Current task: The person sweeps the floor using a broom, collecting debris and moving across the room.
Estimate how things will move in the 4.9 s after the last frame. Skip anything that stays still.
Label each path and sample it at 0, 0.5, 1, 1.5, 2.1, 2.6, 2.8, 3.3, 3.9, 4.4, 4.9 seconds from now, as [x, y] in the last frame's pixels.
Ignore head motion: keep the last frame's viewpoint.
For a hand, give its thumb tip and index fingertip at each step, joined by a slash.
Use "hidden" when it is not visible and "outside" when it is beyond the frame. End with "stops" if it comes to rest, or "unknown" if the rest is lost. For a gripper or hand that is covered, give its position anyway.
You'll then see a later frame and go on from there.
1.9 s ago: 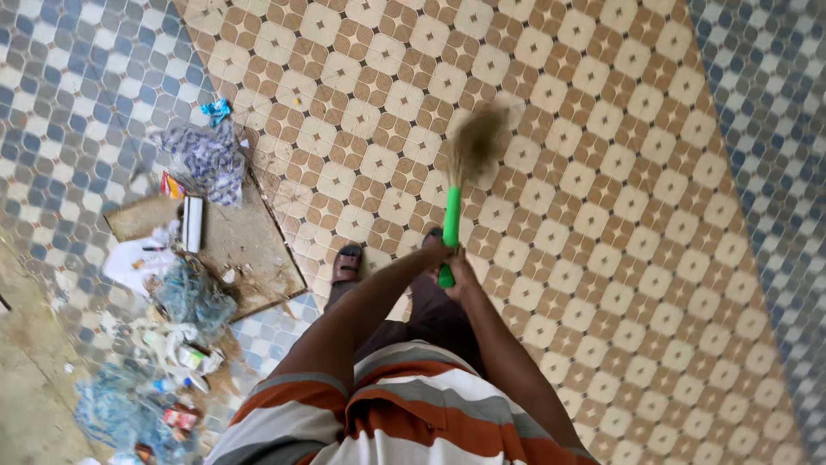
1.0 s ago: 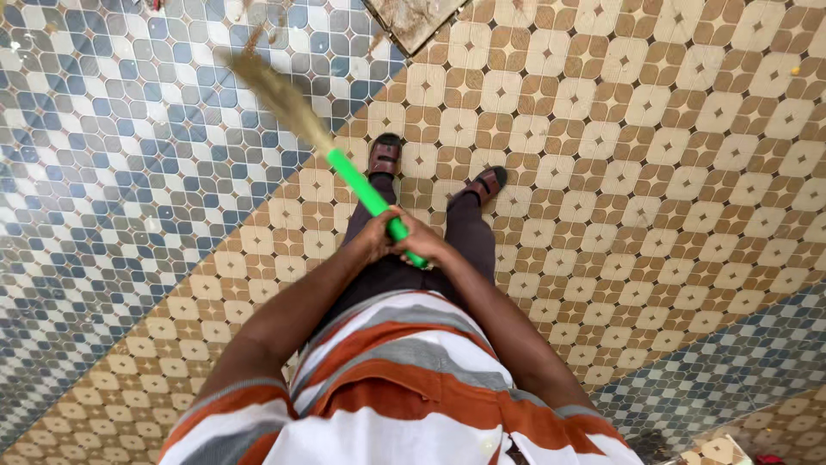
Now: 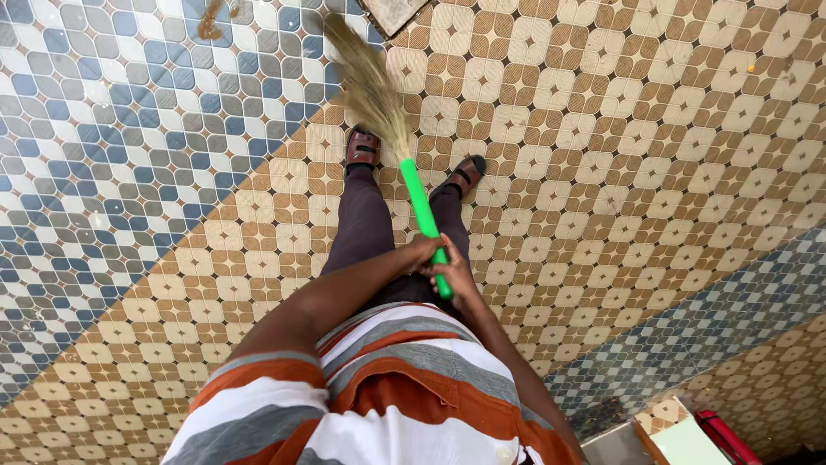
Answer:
grass broom with green handle: [404, 156] [579, 137] [477, 305] [572, 238] [564, 303] [626, 302] [626, 276] [738, 246] [745, 227] [696, 336] [791, 291]
left hand: [447, 237]/[444, 246] [517, 247]/[499, 230] [440, 340]/[423, 328] [494, 276]/[486, 251] [525, 322]/[511, 302] [557, 329]/[557, 316] [581, 296]/[572, 293] [638, 280]/[633, 263] [680, 261]/[669, 237] [669, 333]/[659, 310] [708, 307]/[707, 284]
right hand: [434, 272]/[445, 234] [495, 261]/[531, 239] [429, 315]/[430, 313] [522, 277]/[526, 270] [535, 306]/[530, 300] [576, 306]/[572, 300] [600, 273]/[596, 269] [708, 281]/[697, 272] [707, 258]/[699, 255] [691, 319]/[684, 314] [763, 317]/[754, 312]

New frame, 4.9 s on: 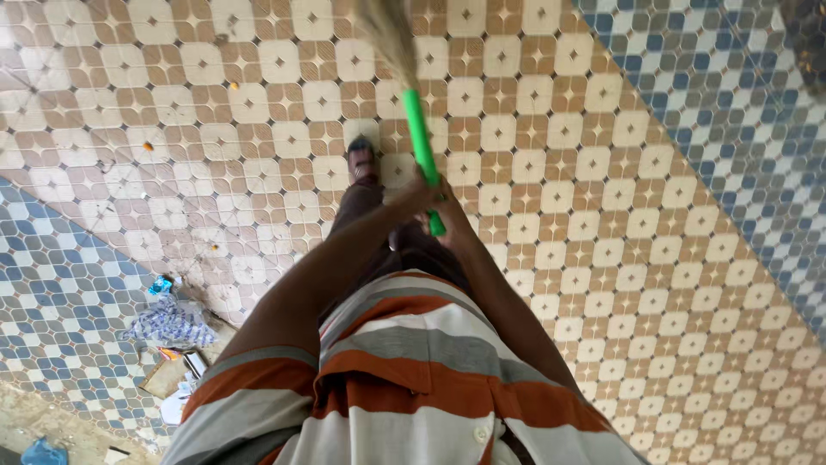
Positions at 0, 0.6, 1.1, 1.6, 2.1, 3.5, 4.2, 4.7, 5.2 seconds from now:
grass broom with green handle: [410, 93] [433, 70] outside outside outside outside outside outside outside
left hand: [449, 189]/[429, 174] [435, 142]/[419, 129] [478, 79]/[463, 52] outside outside outside outside outside outside
right hand: [424, 199]/[432, 175] [406, 147]/[414, 135] [452, 50]/[458, 44] outside outside outside outside outside outside

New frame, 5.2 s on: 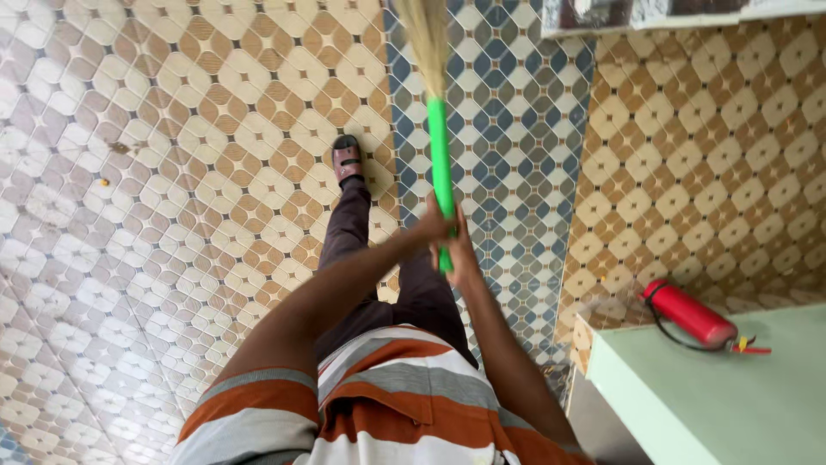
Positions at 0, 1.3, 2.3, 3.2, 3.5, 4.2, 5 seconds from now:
grass broom with green handle: [435, 101] [431, 31] outside [324, 93] outside [170, 71] [53, 70]
left hand: [459, 220]/[434, 186] [433, 94]/[409, 85] outside [408, 64]/[407, 88] [380, 22]/[371, 21] [259, 48]/[265, 62] [110, 7]/[130, 15]
right hand: [437, 237]/[459, 204] [421, 98]/[417, 99] outside [429, 96]/[404, 69] [373, 52]/[350, 15] [252, 67]/[252, 72] [126, 29]/[119, 29]

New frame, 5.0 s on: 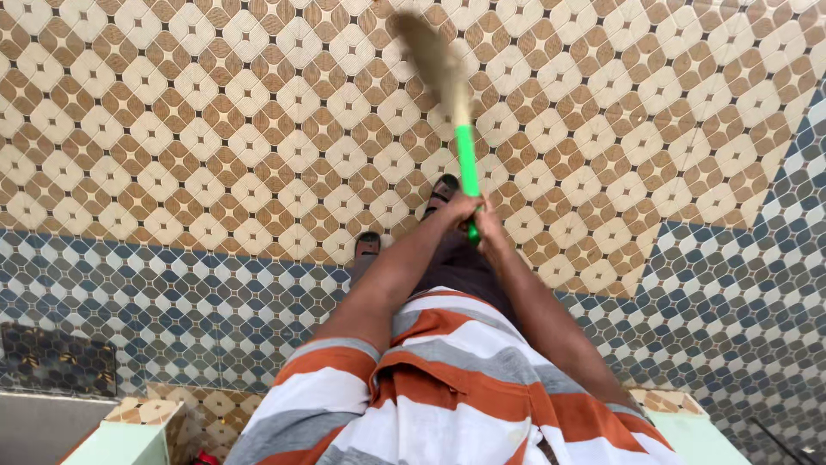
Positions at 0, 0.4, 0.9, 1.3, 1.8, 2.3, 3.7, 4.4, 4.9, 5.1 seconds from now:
grass broom with green handle: [462, 124] [407, 101] [473, 45] outside outside outside outside outside outside outside
left hand: [489, 193]/[484, 194] [463, 190]/[463, 192] [494, 137]/[496, 142] [423, 87]/[425, 89] [454, 18]/[452, 33] outside outside outside outside outside
right hand: [474, 204]/[477, 187] [450, 209]/[462, 176] [465, 146]/[473, 128] [405, 105]/[420, 70] [418, 16]/[431, 6] outside outside outside outside outside

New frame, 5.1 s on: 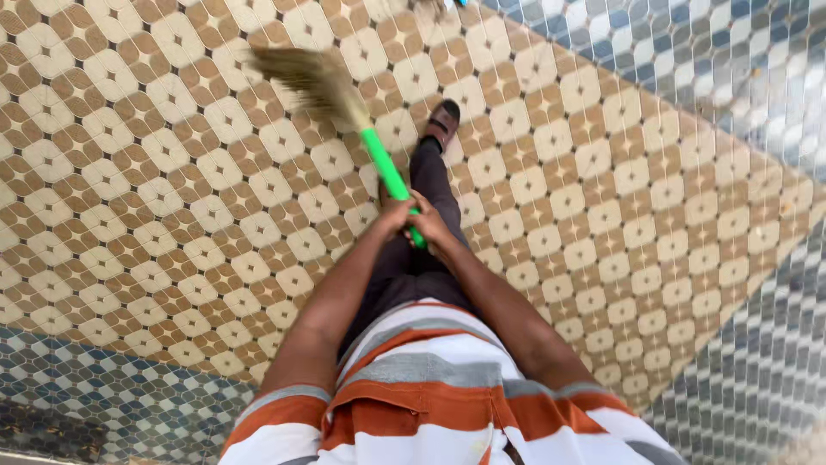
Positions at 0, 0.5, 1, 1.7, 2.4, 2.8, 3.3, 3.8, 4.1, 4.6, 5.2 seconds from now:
grass broom with green handle: [365, 129] [563, 66] [371, 32] [470, 8] outside outside outside outside outside outside outside
left hand: [417, 199]/[421, 204] [525, 195]/[512, 199] [419, 118]/[421, 132] [467, 164]/[446, 163] [434, 104]/[429, 109] [363, 52]/[360, 65] [308, 29]/[305, 32] outside outside outside outside
right hand: [409, 227]/[412, 198] [508, 208]/[538, 172] [414, 141]/[417, 106] [447, 172]/[477, 125] [401, 116]/[415, 104] [333, 70]/[353, 47] [265, 32]/outside outside outside outside outside

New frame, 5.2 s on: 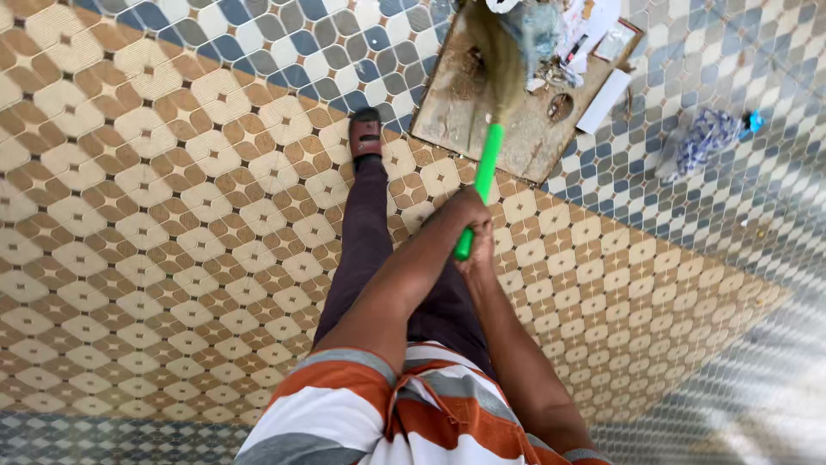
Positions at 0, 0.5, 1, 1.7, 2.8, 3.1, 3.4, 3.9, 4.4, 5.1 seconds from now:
grass broom with green handle: [497, 124] [580, 183] [433, 155] [519, 203] [523, 188] [575, 165] [587, 203] [562, 247] [567, 275] [425, 108]
purple and white patterned bag: [701, 141] [786, 160] [723, 198] stops
long white carton: [604, 101] [703, 176] [659, 174] stops
crumpled grey-blue plastic bundle: [534, 28] [697, 122] [684, 167] stops
white paper sheet: [592, 23] [810, 128] hidden hidden hidden hidden hidden hidden hidden [807, 195]
left hand: [486, 226]/[463, 199] [530, 289]/[517, 280] [436, 241]/[417, 238] [493, 304]/[480, 286] [507, 264]/[497, 256] [543, 240]/[524, 234] [534, 296]/[528, 272] [539, 314]/[522, 311] [544, 347]/[525, 341] [472, 199]/[475, 205]
right hand: [469, 220]/[475, 211] [510, 301]/[549, 279] [441, 272]/[451, 233] [496, 334]/[522, 298] [506, 292]/[518, 260] [546, 261]/[562, 239] [537, 325]/[567, 291] [527, 322]/[537, 307] [530, 348]/[531, 333] [470, 248]/[478, 194]

